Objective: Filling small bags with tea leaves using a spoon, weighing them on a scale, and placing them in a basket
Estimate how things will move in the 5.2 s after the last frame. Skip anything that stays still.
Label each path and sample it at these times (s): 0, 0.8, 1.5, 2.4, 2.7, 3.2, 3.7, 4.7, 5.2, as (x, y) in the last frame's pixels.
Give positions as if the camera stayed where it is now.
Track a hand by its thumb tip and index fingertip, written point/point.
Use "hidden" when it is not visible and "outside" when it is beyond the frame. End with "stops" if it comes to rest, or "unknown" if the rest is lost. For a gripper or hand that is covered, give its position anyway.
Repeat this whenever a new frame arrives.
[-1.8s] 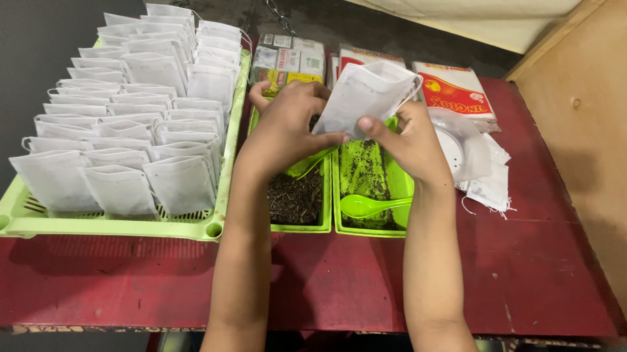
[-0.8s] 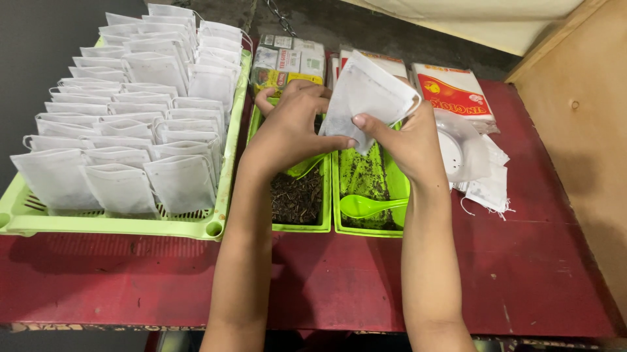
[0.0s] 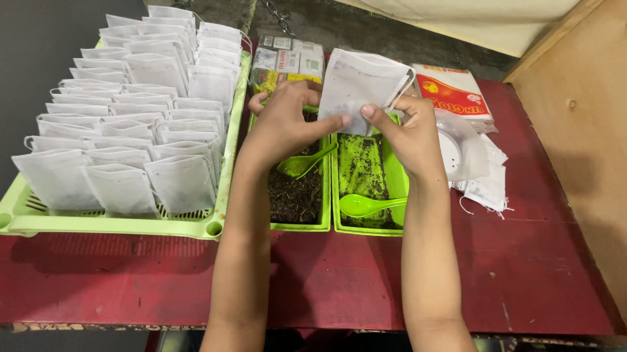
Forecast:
white drawstring tea bag: (361, 91) (349, 110) (355, 125) (356, 121) (354, 131) (340, 128) (336, 120) (305, 109) (305, 112)
left hand: (347, 117)/(332, 118) (344, 147)/(335, 112) (355, 106)/(350, 104) (354, 112)/(340, 96) (360, 119)/(351, 114) (341, 106)/(340, 108) (356, 153)/(347, 102) (303, 136)/(291, 116) (306, 138)/(289, 119)
right hand: (363, 111)/(362, 109) (352, 120)/(354, 107) (349, 116)/(355, 104) (365, 103)/(368, 101) (359, 107)/(360, 106) (352, 112)/(355, 102) (357, 108)/(358, 106) (323, 149)/(325, 146) (337, 139)/(341, 138)

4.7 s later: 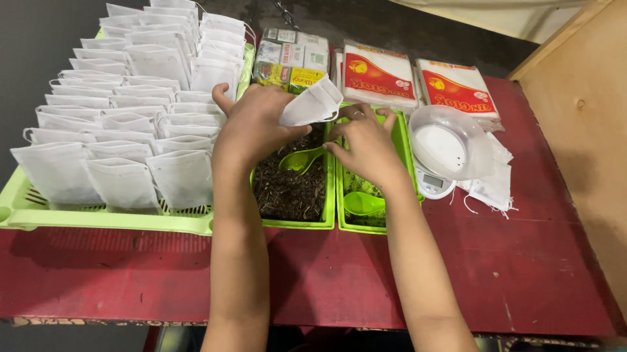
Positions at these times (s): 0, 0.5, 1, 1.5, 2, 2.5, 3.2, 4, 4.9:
white drawstring tea bag: (311, 105) (311, 108) (278, 114) (298, 125) (301, 125) (293, 112) (331, 89) (358, 110) (373, 93)
green plastic spoon: (306, 157) (312, 153) (352, 119) (349, 100) (350, 88) (360, 71) (312, 165) stops
left hand: (309, 132)/(296, 111) (312, 134)/(294, 114) (267, 139)/(257, 142) (301, 148)/(285, 150) (313, 144)/(302, 139) (306, 132)/(290, 131) (327, 114)/(315, 95) (358, 130)/(351, 106) (359, 85)/(353, 97)
right hand: (328, 146)/(330, 143) (343, 136)/(347, 135) (395, 114)/(395, 116) (392, 96)/(392, 103) (400, 86)/(400, 86) (408, 79)/(409, 81) (332, 128)/(344, 123) (385, 99)/(388, 102) (362, 121)/(368, 110)

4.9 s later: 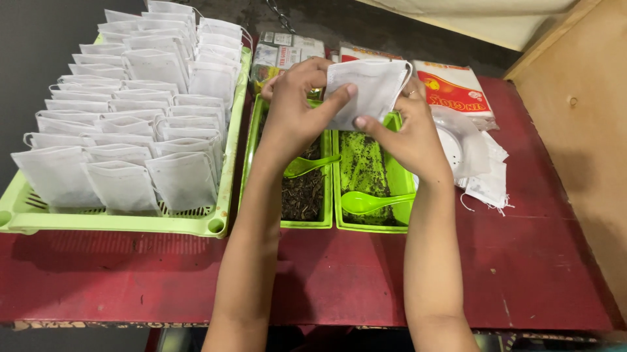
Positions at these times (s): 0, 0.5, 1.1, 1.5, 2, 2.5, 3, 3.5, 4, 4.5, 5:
white drawstring tea bag: (366, 93) (373, 83) (372, 95) (368, 92) (387, 97) (454, 105) (465, 117) (456, 120) stops
left hand: (353, 86)/(347, 97) (355, 116)/(345, 109) (355, 127)/(346, 114) (353, 101)/(344, 106) (367, 99)/(363, 107) (426, 97)/(423, 106) (435, 106)/(442, 112) (435, 110)/(431, 101) (417, 97)/(419, 97) (419, 102)/(415, 100) (439, 111)/(442, 107)
right hand: (356, 120)/(362, 110) (367, 109)/(369, 121) (362, 121)/(360, 106) (368, 103)/(367, 114) (403, 102)/(401, 107) (472, 112)/(471, 117) (478, 124)/(485, 131) (477, 134)/(478, 129) (504, 138)/(497, 136) (499, 138)/(492, 136) (474, 132)/(477, 122)

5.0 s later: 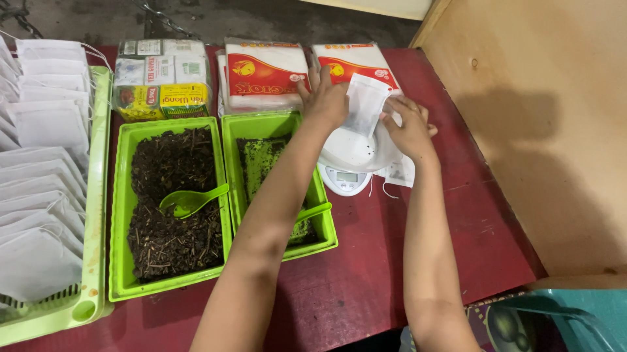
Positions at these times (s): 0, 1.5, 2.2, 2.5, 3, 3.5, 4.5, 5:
white drawstring tea bag: (364, 105) (163, 64) outside outside outside outside stops
left hand: (343, 99)/(348, 93) (128, 67)/(131, 62) outside outside outside outside (242, 86)/(248, 92) (366, 113)/(365, 109)
right hand: (382, 115)/(385, 102) (187, 64)/(195, 61) (9, 103)/(15, 101) outside (16, 132)/(27, 130) outside (272, 93)/(271, 90) (402, 117)/(399, 111)

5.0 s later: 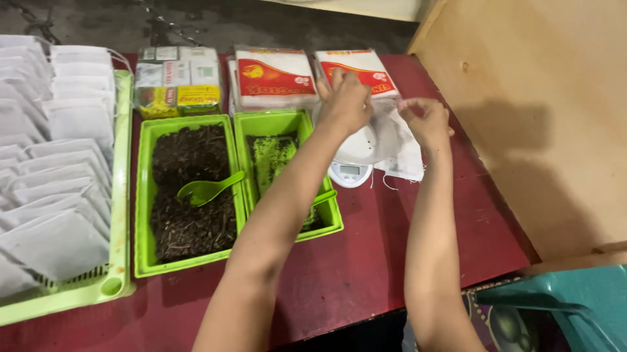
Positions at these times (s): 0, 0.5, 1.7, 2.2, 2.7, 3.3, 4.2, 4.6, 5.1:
white drawstring tea bag: hidden (407, 146) (390, 100) (289, 95) (241, 121) (231, 130) (240, 139) (246, 141) (235, 138)
left hand: (368, 107)/(366, 104) (410, 140)/(400, 132) (377, 102)/(374, 100) (275, 81)/(273, 79) (224, 109)/(230, 110) (209, 129)/(205, 124) (222, 126)/(222, 119) (235, 132)/(214, 126) (215, 120)/(215, 120)
right hand: (401, 110)/(398, 105) (400, 162)/(403, 143) (402, 93)/(407, 88) (306, 101)/(306, 101) (238, 112)/(242, 118) (245, 106)/(241, 95) (237, 122)/(240, 121) (236, 119)/(248, 117) (251, 90)/(244, 104)

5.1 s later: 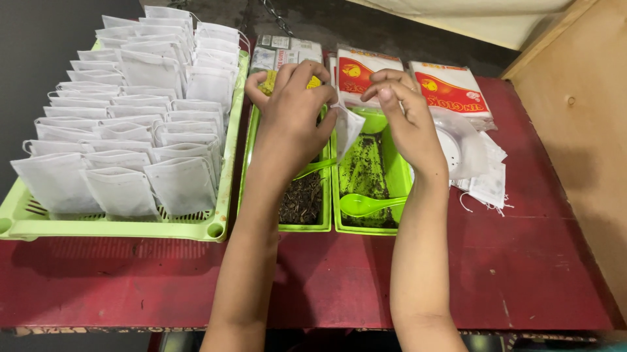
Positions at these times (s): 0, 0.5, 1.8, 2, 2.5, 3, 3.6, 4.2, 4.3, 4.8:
white drawstring tea bag: (348, 130) (344, 134) (343, 139) (339, 130) (344, 118) (355, 106) (353, 110) (359, 103) (355, 106) (281, 105)
left hand: (336, 111)/(335, 111) (342, 117)/(337, 120) (350, 119)/(344, 117) (347, 112)/(350, 97) (344, 104)/(343, 99) (348, 104)/(335, 98) (342, 106)/(339, 104) (360, 124)/(345, 92) (368, 140)/(351, 91) (263, 132)/(266, 129)
right hand: (382, 89)/(362, 101) (349, 117)/(350, 115) (356, 122)/(358, 109) (354, 117)/(359, 112) (366, 105)/(363, 95) (370, 101)/(369, 94) (371, 108)/(369, 100) (381, 98)/(382, 88) (375, 106)/(374, 93) (329, 159)/(335, 144)

